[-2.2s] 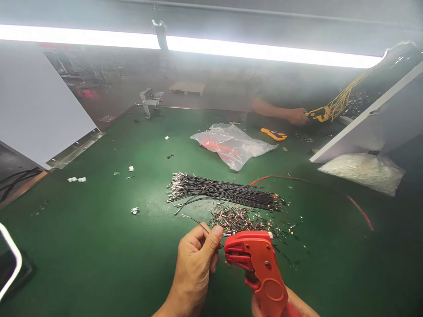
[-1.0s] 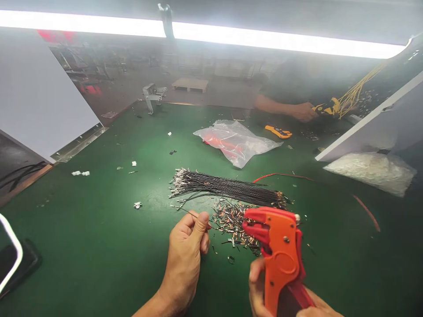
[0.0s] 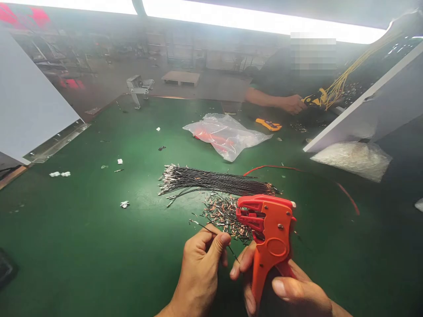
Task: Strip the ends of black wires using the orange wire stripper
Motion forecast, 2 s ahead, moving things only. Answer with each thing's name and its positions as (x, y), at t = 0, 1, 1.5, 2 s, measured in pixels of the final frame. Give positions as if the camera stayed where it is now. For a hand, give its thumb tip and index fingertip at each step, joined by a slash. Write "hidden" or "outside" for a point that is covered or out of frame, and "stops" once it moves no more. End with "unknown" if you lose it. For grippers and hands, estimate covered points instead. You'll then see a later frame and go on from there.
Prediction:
orange wire stripper: (273, 236) (282, 225) (286, 216) (285, 220)
left hand: (230, 226)/(224, 248) (234, 234)/(237, 249) unknown
right hand: (278, 288)/(243, 268) (284, 271)/(247, 248) (288, 252)/(254, 235) (290, 264)/(251, 244)

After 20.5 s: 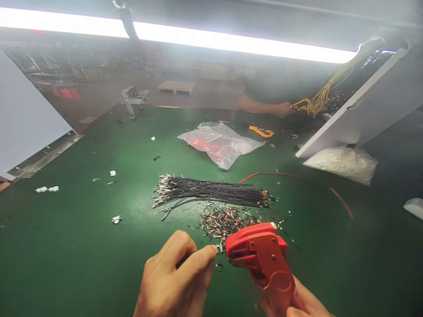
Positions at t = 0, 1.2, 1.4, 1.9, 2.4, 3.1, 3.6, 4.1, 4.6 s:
orange wire stripper: (271, 264) (241, 309) (238, 308) outside stops
short black wire: (215, 249) hidden hidden hidden (234, 278) (231, 306) (222, 295) (213, 286) (206, 278)
left hand: (194, 255)/(213, 251) (202, 259)/(216, 256) (205, 261)/(217, 257) (213, 276)/(229, 271) (222, 279)/(234, 276) (245, 300)/(239, 292) (228, 283)/(240, 298) unknown
right hand: outside (252, 288)/(240, 286) (252, 289)/(238, 281) (260, 287)/(252, 260) (260, 269)/(251, 275) (246, 293)/(242, 303) (254, 287)/(248, 296) (264, 259)/(252, 259) (256, 257)/(246, 261)

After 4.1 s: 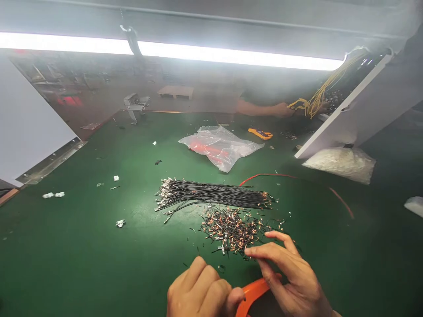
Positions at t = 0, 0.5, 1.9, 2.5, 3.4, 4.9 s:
orange wire stripper: (249, 298) (249, 298) (249, 298) (249, 298) (249, 298) (262, 264)
short black wire: (216, 286) (209, 278) (201, 260) (203, 262) (204, 262) (158, 239)
right hand: (265, 259)/(253, 259) (258, 257)/(248, 261) (275, 264)/(290, 290) (290, 277)/(303, 304) (343, 314)/outside (286, 303)/(269, 265)

